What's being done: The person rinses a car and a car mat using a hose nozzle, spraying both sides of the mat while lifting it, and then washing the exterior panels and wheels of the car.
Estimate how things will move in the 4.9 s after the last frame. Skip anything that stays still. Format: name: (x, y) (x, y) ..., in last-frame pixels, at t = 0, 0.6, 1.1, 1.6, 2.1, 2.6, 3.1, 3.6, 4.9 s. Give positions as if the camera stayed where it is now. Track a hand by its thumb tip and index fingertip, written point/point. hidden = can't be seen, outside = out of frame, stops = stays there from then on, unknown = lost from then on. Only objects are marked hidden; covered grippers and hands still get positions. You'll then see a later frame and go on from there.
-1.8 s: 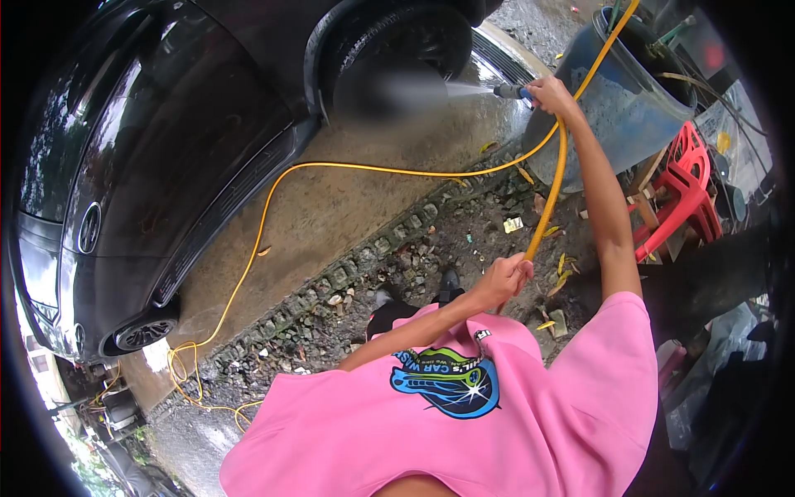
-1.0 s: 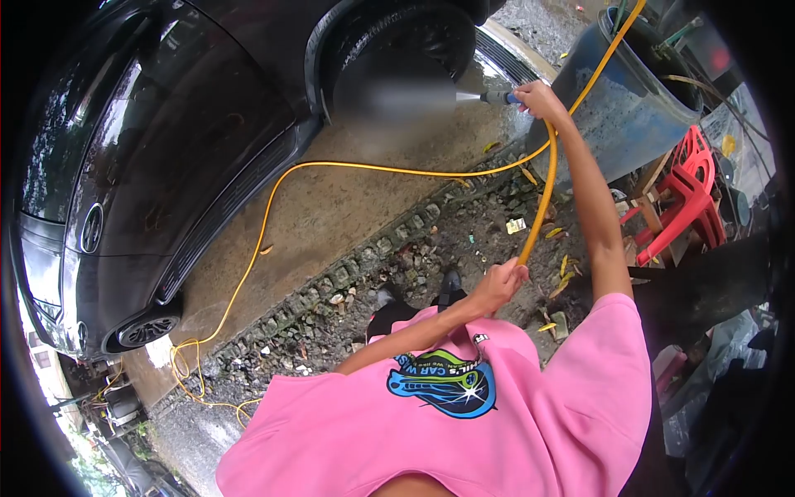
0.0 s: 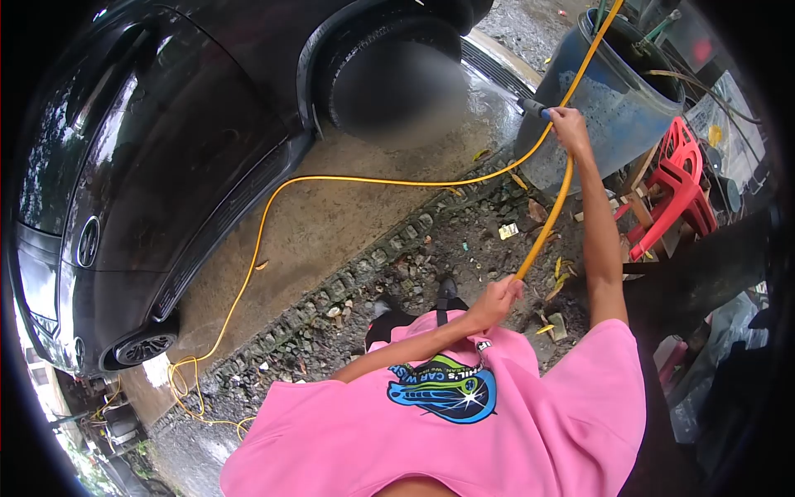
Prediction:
grey and blue spray nozzle: (534, 108) (539, 86) (501, 78) (469, 10) (344, 18) (300, 51) outside outside (530, 62)
yellow hose: (555, 211) (558, 204) (560, 209) (541, 156) (466, 128) (430, 144) (528, 81) (563, 73) (567, 158)
left hand: (521, 282)/(516, 296) (519, 277)/(515, 290) (524, 283)/(521, 295) (511, 246)/(513, 262) (481, 231)/(490, 248) (466, 237)/(477, 254) (497, 191)/(509, 211) (527, 178)/(531, 199) (525, 238)/(527, 258)
right hand: (548, 110)/(546, 112) (554, 91)/(553, 93) (525, 72)/(523, 72) (479, 0)/outside (346, 4)/(363, 3) (297, 54)/(317, 41) outside outside (538, 50)/(542, 55)

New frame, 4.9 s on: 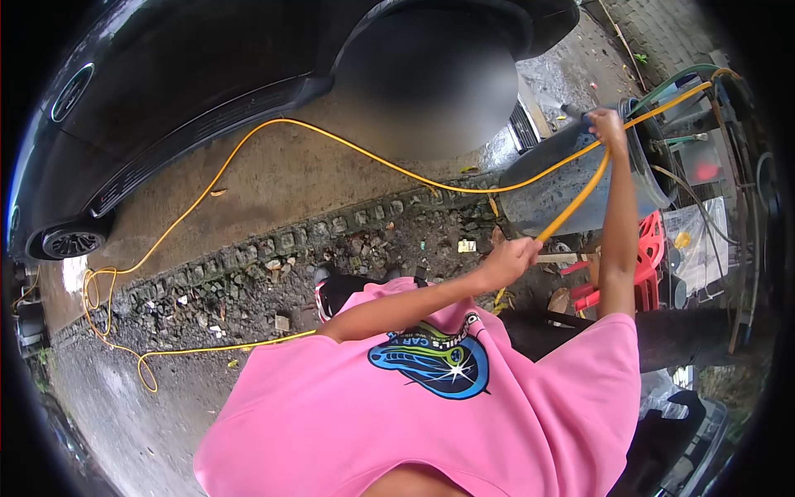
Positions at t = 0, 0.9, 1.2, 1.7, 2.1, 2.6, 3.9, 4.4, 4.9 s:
grey and blue spray nozzle: (576, 114) (555, 132) (553, 143) (557, 146) (553, 156) (542, 151) (550, 108) (533, 89) (520, 58)
yellow hose: (581, 196) (566, 235) (561, 240) (561, 252) (565, 269) (564, 262) (575, 236) (563, 226) (548, 168)
left hand: (539, 241)/(529, 260) (522, 292)/(511, 302) (517, 293)/(506, 303) (515, 302)/(503, 309) (514, 314)/(503, 319) (514, 312)/(503, 317) (516, 291)/(505, 298) (513, 286)/(502, 296) (517, 227)/(515, 244)
right hand: (588, 109)/(588, 114) (567, 135)/(566, 138) (564, 144)/(562, 146) (567, 152)/(566, 152) (562, 157)/(563, 154) (555, 150)/(550, 142) (573, 110)/(571, 105) (550, 90)/(548, 85) (534, 57)/(532, 55)

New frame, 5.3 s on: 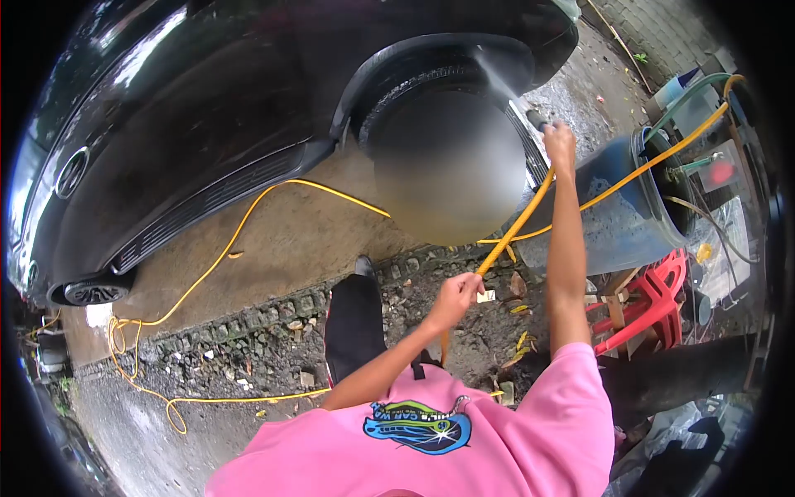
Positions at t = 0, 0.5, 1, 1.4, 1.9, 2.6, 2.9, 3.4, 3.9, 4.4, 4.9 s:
grey and blue spray nozzle: (538, 121) (517, 120) (503, 120) (510, 121) (481, 104) (420, 111) (413, 126) (456, 110) (505, 127) (518, 114) (564, 110)
yellow hose: (517, 226) (401, 246) (461, 176) (475, 187) (514, 165) (482, 191) (470, 202) (438, 189) (452, 184) (482, 186) (552, 190)
left hand: (476, 272)/(478, 288) (425, 146)/(422, 158) (450, 174)/(454, 180) (451, 226)/(455, 231) (493, 231)/(496, 238) (465, 257)/(472, 265) (453, 263)/(459, 271) (411, 245)/(416, 253) (412, 219)/(417, 228) (435, 231)/(441, 237) (491, 249)/(496, 259)
right hand: (548, 122)/(551, 121) (503, 154)/(493, 157) (506, 129)/(498, 129) (511, 131)/(503, 131) (478, 101)/(477, 104) (438, 118)/(435, 117) (430, 132)/(428, 127) (455, 126)/(460, 118) (503, 139)/(506, 137) (523, 127)/(525, 125) (562, 102)/(563, 100)

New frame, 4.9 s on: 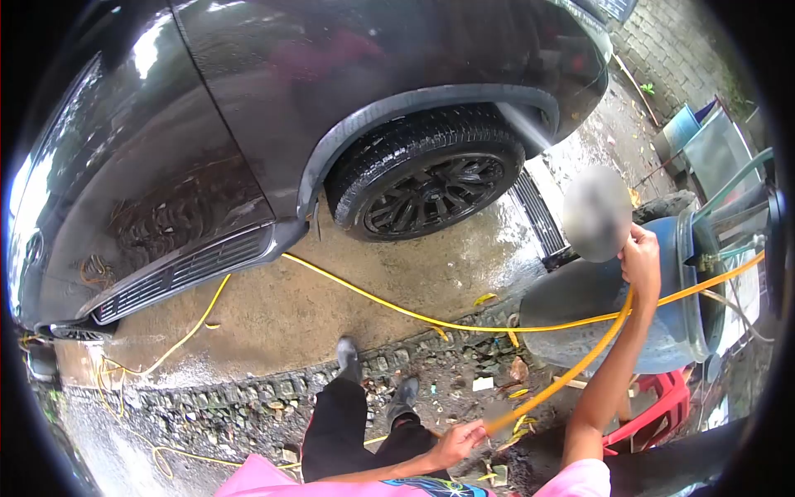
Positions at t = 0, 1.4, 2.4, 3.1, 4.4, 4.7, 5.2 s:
grey and blue spray nozzle: (617, 230) (584, 496) hidden hidden hidden hidden hidden
right hand: (618, 218)/(617, 208) outside/(648, 479) unknown

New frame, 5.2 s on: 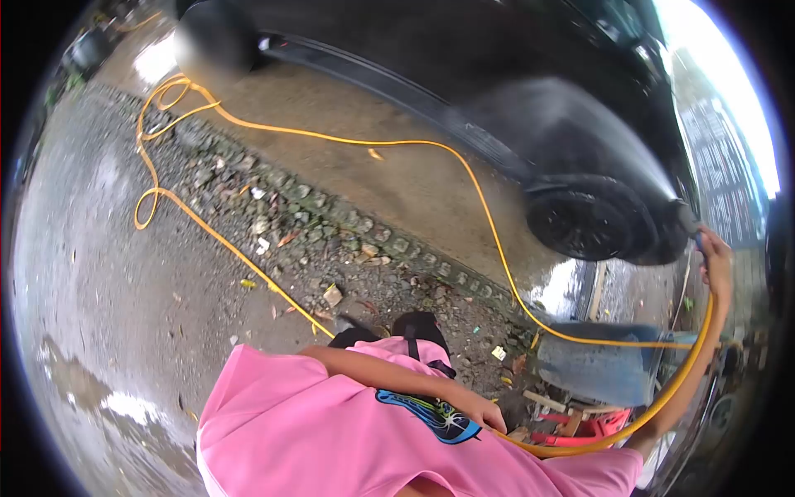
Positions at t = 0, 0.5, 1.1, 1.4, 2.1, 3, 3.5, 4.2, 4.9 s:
grey and blue spray nozzle: (689, 221) (525, 92) outside outside (106, 51) hidden hidden hidden hidden
yellow hose: (665, 398) (573, 293) (194, 40) (138, 67) (67, 110) hidden hidden hidden hidden
left hand: (495, 437)/(487, 431) (368, 368)/(367, 364) (125, 160)/(139, 176) (86, 160)/(93, 175) (41, 162)/(44, 164) unknown
right hand: (701, 234)/(697, 226) (538, 78)/(528, 75) outside outside (106, 45)/(106, 48) unknown

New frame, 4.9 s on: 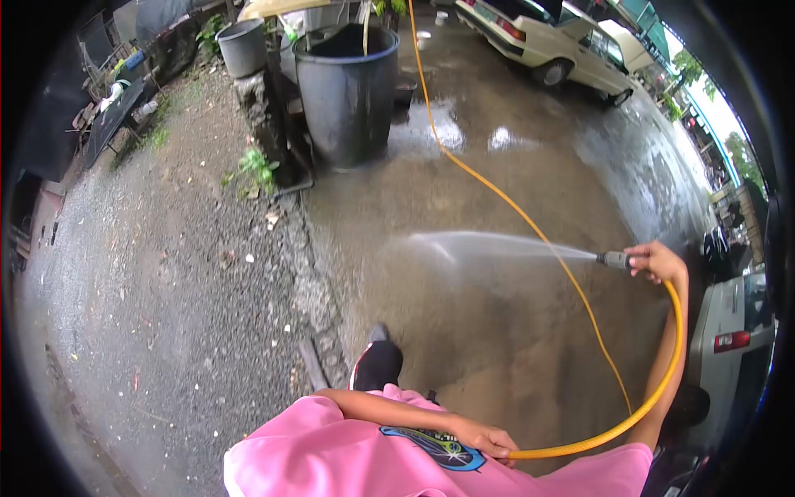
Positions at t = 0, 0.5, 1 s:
grey and blue spray nozzle: (616, 260) (613, 127) (547, 48)
yellow hose: (643, 410) (638, 188) (576, 78)
left hand: (510, 453)/(503, 465) (561, 240)/(551, 252) (554, 118)/(555, 125)
right hand: (633, 262)/(626, 252) (620, 125)/(617, 125) (552, 45)/(551, 45)

